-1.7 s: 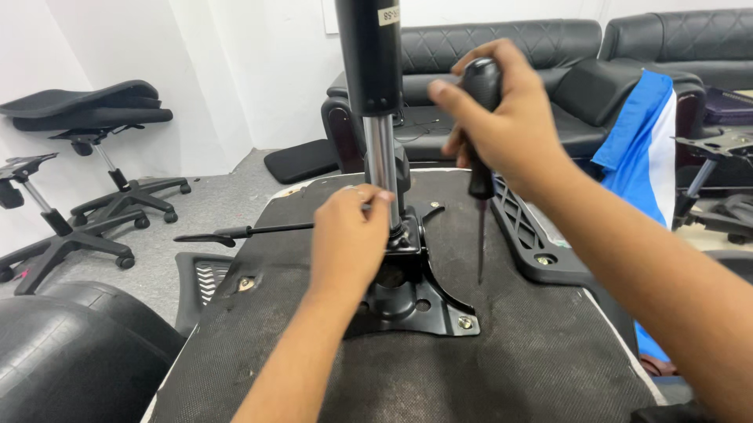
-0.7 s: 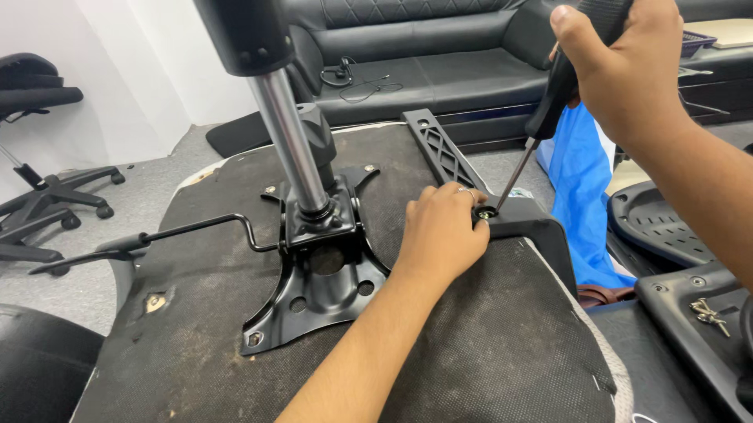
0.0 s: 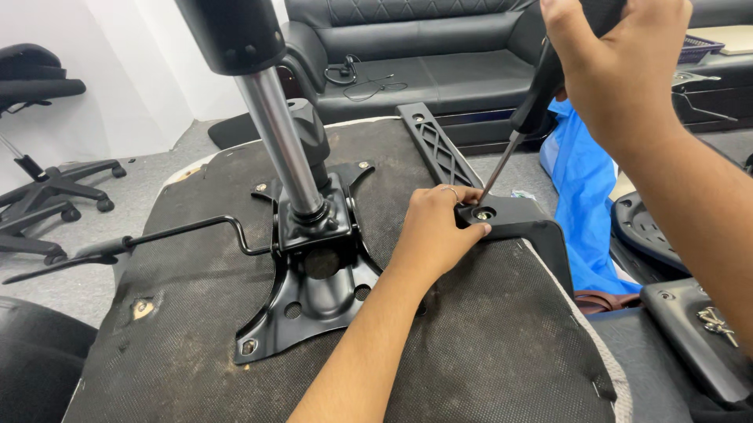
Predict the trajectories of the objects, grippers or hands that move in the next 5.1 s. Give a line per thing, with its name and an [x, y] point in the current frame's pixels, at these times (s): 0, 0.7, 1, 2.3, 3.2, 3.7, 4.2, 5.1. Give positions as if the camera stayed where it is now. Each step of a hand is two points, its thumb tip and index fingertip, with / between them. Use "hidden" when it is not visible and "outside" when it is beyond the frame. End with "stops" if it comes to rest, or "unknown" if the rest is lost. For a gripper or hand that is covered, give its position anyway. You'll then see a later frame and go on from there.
black-handled screwdriver: [537, 99] [528, 106] [529, 106] [518, 109] [511, 106] [503, 108] [503, 106] [493, 110]
left hand: [486, 229]/[479, 195] [481, 223]/[481, 205] [471, 215]/[482, 205] [476, 204]/[485, 179] [466, 204]/[479, 181] [458, 199]/[475, 180] stops
right hand: [555, 5]/[565, 15] [545, 35]/[575, 9] [543, 27]/[571, 6] [510, 46]/outside [510, 57]/[517, 21] [513, 63]/[509, 10] [501, 58]/[520, 9] [480, 44]/outside

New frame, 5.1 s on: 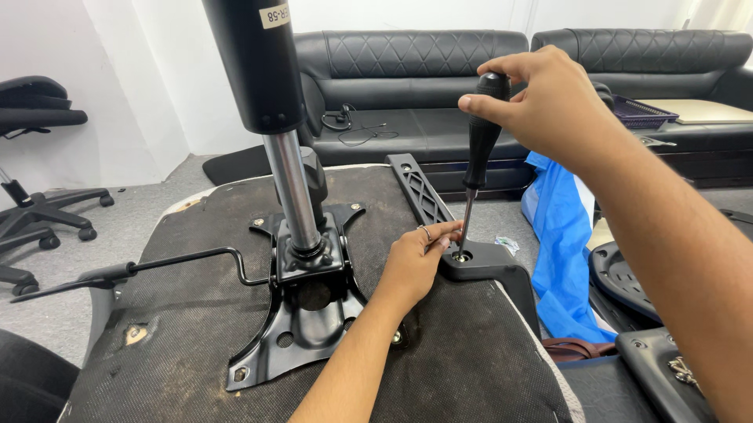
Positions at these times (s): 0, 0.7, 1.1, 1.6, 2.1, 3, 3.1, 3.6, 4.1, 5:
left hand: [447, 238]/[462, 222] [453, 240]/[463, 222] [452, 242]/[462, 222] [457, 242]/[467, 223] [464, 239]/[474, 232] stops
right hand: [468, 108]/[486, 73] [472, 99]/[483, 76] [504, 98]/[495, 69] [484, 94]/[499, 70] [480, 98]/[497, 75] [494, 94]/[499, 66] [495, 96]/[497, 72] [500, 101]/[495, 67] [493, 104]/[492, 75] [496, 98]/[494, 76]

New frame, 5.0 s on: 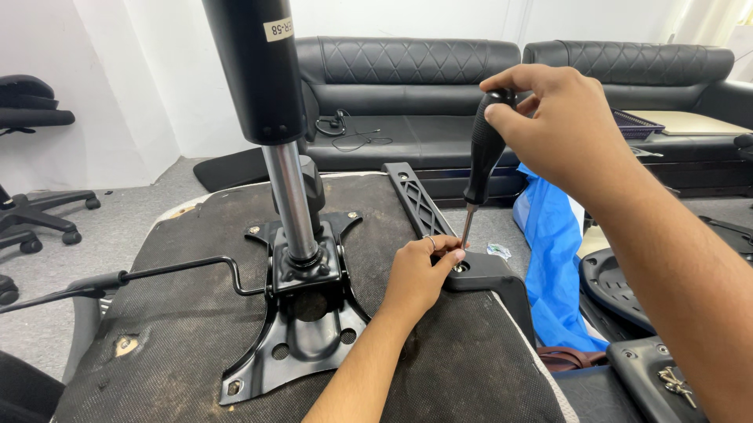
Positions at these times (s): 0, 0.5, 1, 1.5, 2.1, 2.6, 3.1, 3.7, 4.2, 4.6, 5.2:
right hand: [492, 112]/[490, 90] [496, 108]/[494, 77] [480, 114]/[492, 88] [482, 115]/[493, 93] [485, 103]/[489, 82] [502, 106]/[502, 85] [485, 103]/[493, 89] [482, 100]/[487, 78] [475, 113]/[491, 89] [492, 105]/[494, 78] [491, 105]/[492, 75]

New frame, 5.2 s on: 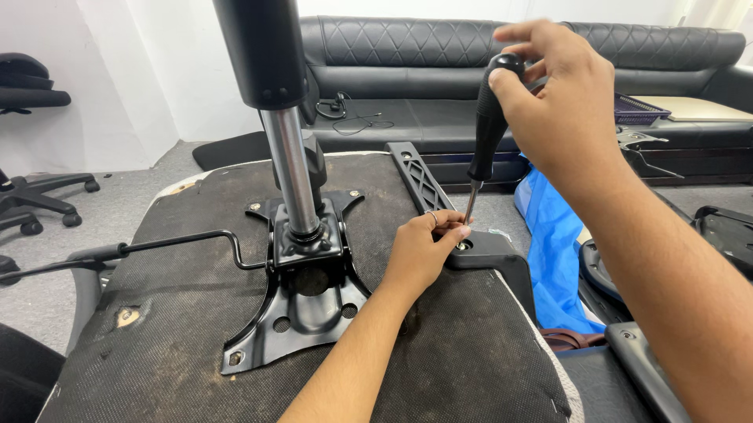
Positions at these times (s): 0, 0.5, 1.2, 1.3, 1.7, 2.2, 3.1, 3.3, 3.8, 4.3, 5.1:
right hand: [499, 76]/[501, 44] [473, 83]/[483, 61] [482, 70]/[478, 52] [488, 73]/[480, 51] [470, 86]/[481, 60] [473, 87]/[488, 65] [486, 81]/[491, 52] [497, 80]/[493, 47] [474, 87]/[491, 54] [458, 90]/[482, 64] [467, 83]/[479, 64]

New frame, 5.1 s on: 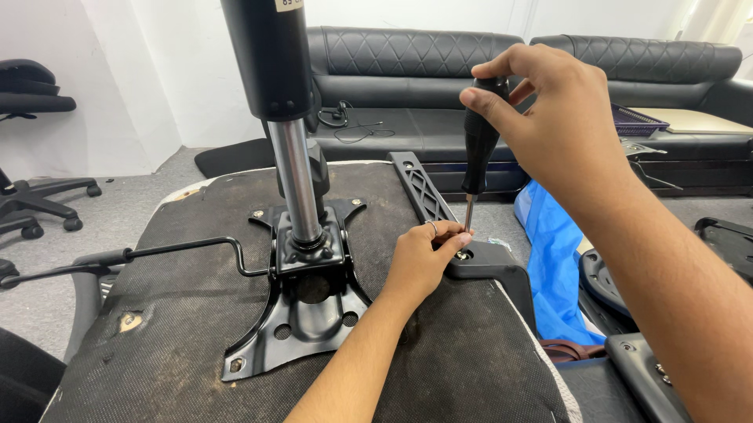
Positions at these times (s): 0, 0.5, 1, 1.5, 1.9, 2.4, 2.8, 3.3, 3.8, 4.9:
right hand: [472, 94]/[483, 77] [468, 99]/[484, 78] [478, 95]/[487, 70] [502, 89]/[496, 62] [484, 97]/[492, 70] [480, 100]/[494, 74] [499, 92]/[490, 64] [485, 101]/[491, 77] [476, 104]/[485, 79] [494, 95]/[490, 67]

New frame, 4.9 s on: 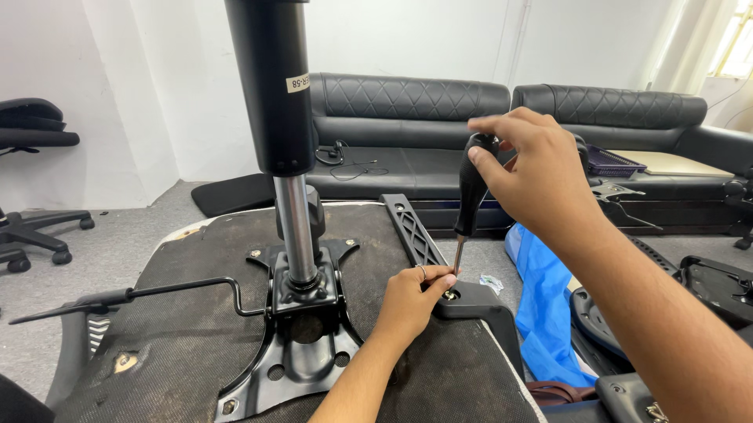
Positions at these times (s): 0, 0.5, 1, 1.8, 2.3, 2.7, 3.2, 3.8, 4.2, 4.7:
left hand: [452, 279]/[455, 275] [454, 279]/[456, 275] [454, 279]/[456, 275] [454, 280]/[456, 272] [448, 275]/[449, 268] [439, 264]/[440, 260] [451, 271]/[451, 262] stops
right hand: [473, 151]/[470, 127] [467, 158]/[473, 137] [459, 163]/[472, 141] [464, 162]/[475, 148] [474, 161]/[474, 142] [472, 165]/[477, 142] [458, 169]/[471, 141] [471, 169]/[464, 141] [454, 169]/[461, 149] [465, 167]/[461, 139]

